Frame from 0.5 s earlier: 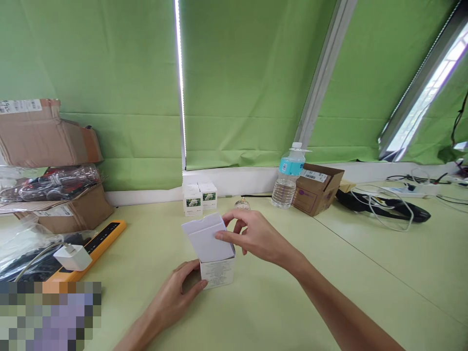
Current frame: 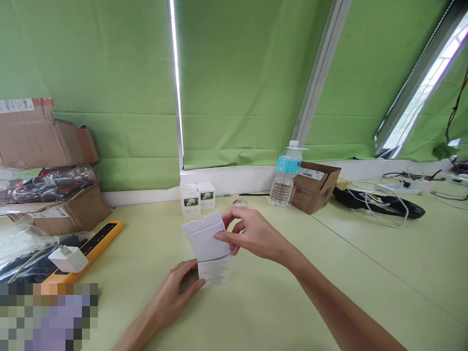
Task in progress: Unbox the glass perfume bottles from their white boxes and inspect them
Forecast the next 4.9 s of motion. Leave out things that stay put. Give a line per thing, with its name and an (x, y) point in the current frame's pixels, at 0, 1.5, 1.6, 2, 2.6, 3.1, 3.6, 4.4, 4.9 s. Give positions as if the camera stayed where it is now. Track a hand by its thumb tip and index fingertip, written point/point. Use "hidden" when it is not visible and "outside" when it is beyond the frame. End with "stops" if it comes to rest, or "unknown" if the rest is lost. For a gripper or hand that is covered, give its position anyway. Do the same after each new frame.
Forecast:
white perfume box with red picture: (215, 270) (214, 265) (214, 264) (206, 254) (199, 245) (199, 245) (197, 239) (198, 230) (198, 230)
white cardboard insert: (206, 239) (212, 253) (212, 252) (204, 243) (196, 235) (197, 235) (196, 227) hidden hidden
glass perfume bottle: (240, 203) (240, 203) (240, 203) (240, 203) (240, 203) (238, 205) (232, 219) (214, 257) (215, 256)
gold bottle cap: hidden (240, 212) (240, 212) hidden hidden hidden hidden (226, 269) (216, 275)
left hand: (203, 279)/(208, 262) (204, 279)/(208, 264) (204, 280)/(208, 264) (197, 271)/(196, 256) (191, 262)/(188, 251) (190, 260)/(187, 249) (191, 256)/(190, 245) (200, 260)/(195, 249) (211, 264)/(209, 256)
right hand: (218, 237)/(223, 231) (224, 255)/(230, 271) (224, 255)/(235, 277) (245, 211)/(241, 221) (234, 209)/(246, 197) (235, 209)/(243, 199) unknown

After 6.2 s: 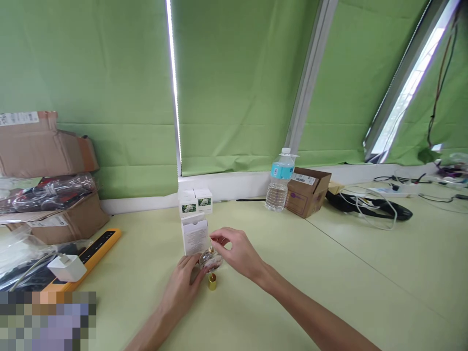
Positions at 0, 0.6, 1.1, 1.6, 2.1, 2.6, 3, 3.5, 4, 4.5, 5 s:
right hand: (216, 243)/(210, 239) (213, 250)/(205, 248) (214, 247)/(208, 244) (214, 249)/(207, 247) (214, 251)/(209, 251) (214, 250)/(212, 257) stops

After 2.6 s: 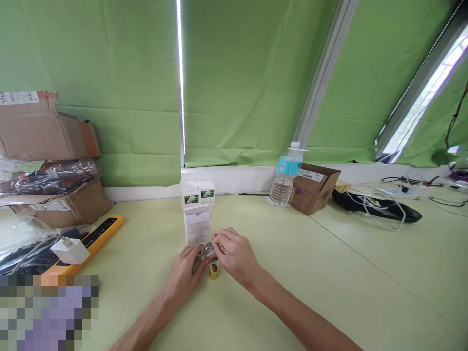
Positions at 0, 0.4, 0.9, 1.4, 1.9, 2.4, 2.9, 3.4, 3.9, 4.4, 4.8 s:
gold bottle cap: (214, 271) (214, 271) (214, 271) (214, 271) (214, 271) (214, 271) (214, 271) (214, 271) (211, 267) (217, 234) (214, 237)
right hand: (217, 242)/(214, 248) (217, 242)/(214, 249) (216, 240)/(214, 249) (216, 243)/(214, 250) (216, 241)/(214, 247) (216, 241)/(215, 247) (217, 241)/(214, 246) (215, 245)/(217, 251) (209, 268)/(207, 269) (219, 232)/(214, 229) (215, 241)/(210, 239)

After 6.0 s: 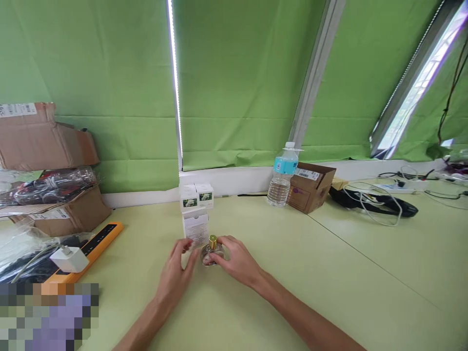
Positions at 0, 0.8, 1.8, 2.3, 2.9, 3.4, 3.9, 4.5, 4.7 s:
white perfume box with red picture: (196, 227) (204, 236) (208, 243) (208, 245) stops
glass perfume bottle: (212, 253) (216, 232) (212, 241) (210, 247) (210, 250) stops
gold bottle cap: (213, 242) (230, 228) (225, 240) (217, 246) (219, 250) (217, 250) (216, 251) stops
left hand: (196, 251)/(194, 244) (198, 250)/(199, 239) (198, 258)/(205, 243) (198, 257)/(204, 244) (197, 259)/(203, 246) stops
right hand: (212, 255)/(212, 250) (224, 241)/(222, 229) (224, 248)/(217, 233) (219, 255)/(213, 238) (216, 261)/(214, 249) (216, 258)/(212, 248) (214, 256)/(211, 249) (216, 249)/(216, 254) (216, 252)/(215, 255)

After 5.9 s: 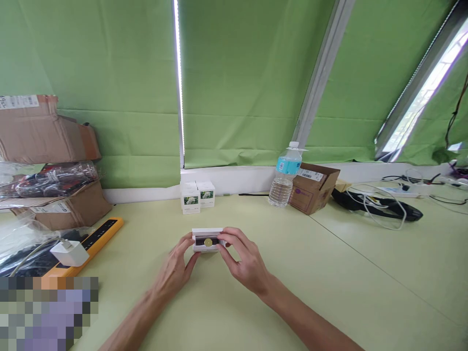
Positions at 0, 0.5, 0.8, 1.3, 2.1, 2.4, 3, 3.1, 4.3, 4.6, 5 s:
left hand: (196, 254)/(196, 239) (195, 254)/(201, 240) (194, 253)/(202, 243) (196, 253)/(201, 243) (198, 242)/(195, 234) (198, 243)/(199, 236) (201, 239)/(205, 236) (201, 239)/(205, 236) (201, 237)/(206, 232) (198, 240)/(207, 231) (203, 240)/(208, 233)
right hand: (223, 248)/(217, 239) (224, 247)/(217, 238) (222, 248)/(217, 237) (224, 246)/(218, 235) (221, 239)/(216, 233) (221, 239)/(216, 233) (223, 237)/(214, 233) (223, 236)/(214, 234) (227, 234)/(218, 229) (228, 238)/(216, 229) (225, 237)/(216, 229)

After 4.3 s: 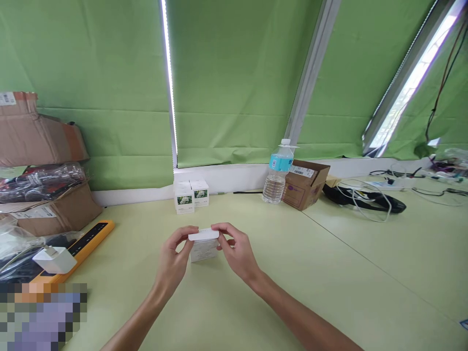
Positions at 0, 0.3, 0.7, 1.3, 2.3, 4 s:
white perfume box with red picture: (204, 245) (204, 245) (204, 246) (204, 245) (201, 247) (199, 196)
left hand: (193, 237)/(198, 232) (190, 240)/(200, 231) (195, 240)/(201, 233) (195, 239)/(201, 233) (192, 241)/(198, 236) (190, 241)/(191, 239)
right hand: (219, 233)/(211, 229) (220, 237)/(209, 228) (217, 237)/(209, 229) (217, 234)/(209, 230) (199, 267)/(207, 227) (202, 207)/(205, 200)

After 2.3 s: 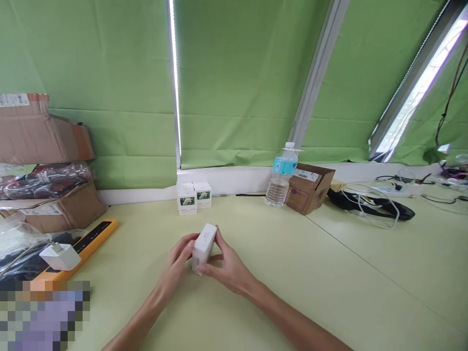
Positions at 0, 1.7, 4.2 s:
white perfume box with red picture: (204, 249) (202, 198) (206, 202)
left hand: (195, 243)/(201, 238) (192, 242)/(193, 241) (213, 280)/(215, 256)
right hand: (201, 269)/(210, 228) (204, 209)/(207, 201) (193, 289)/(185, 261)

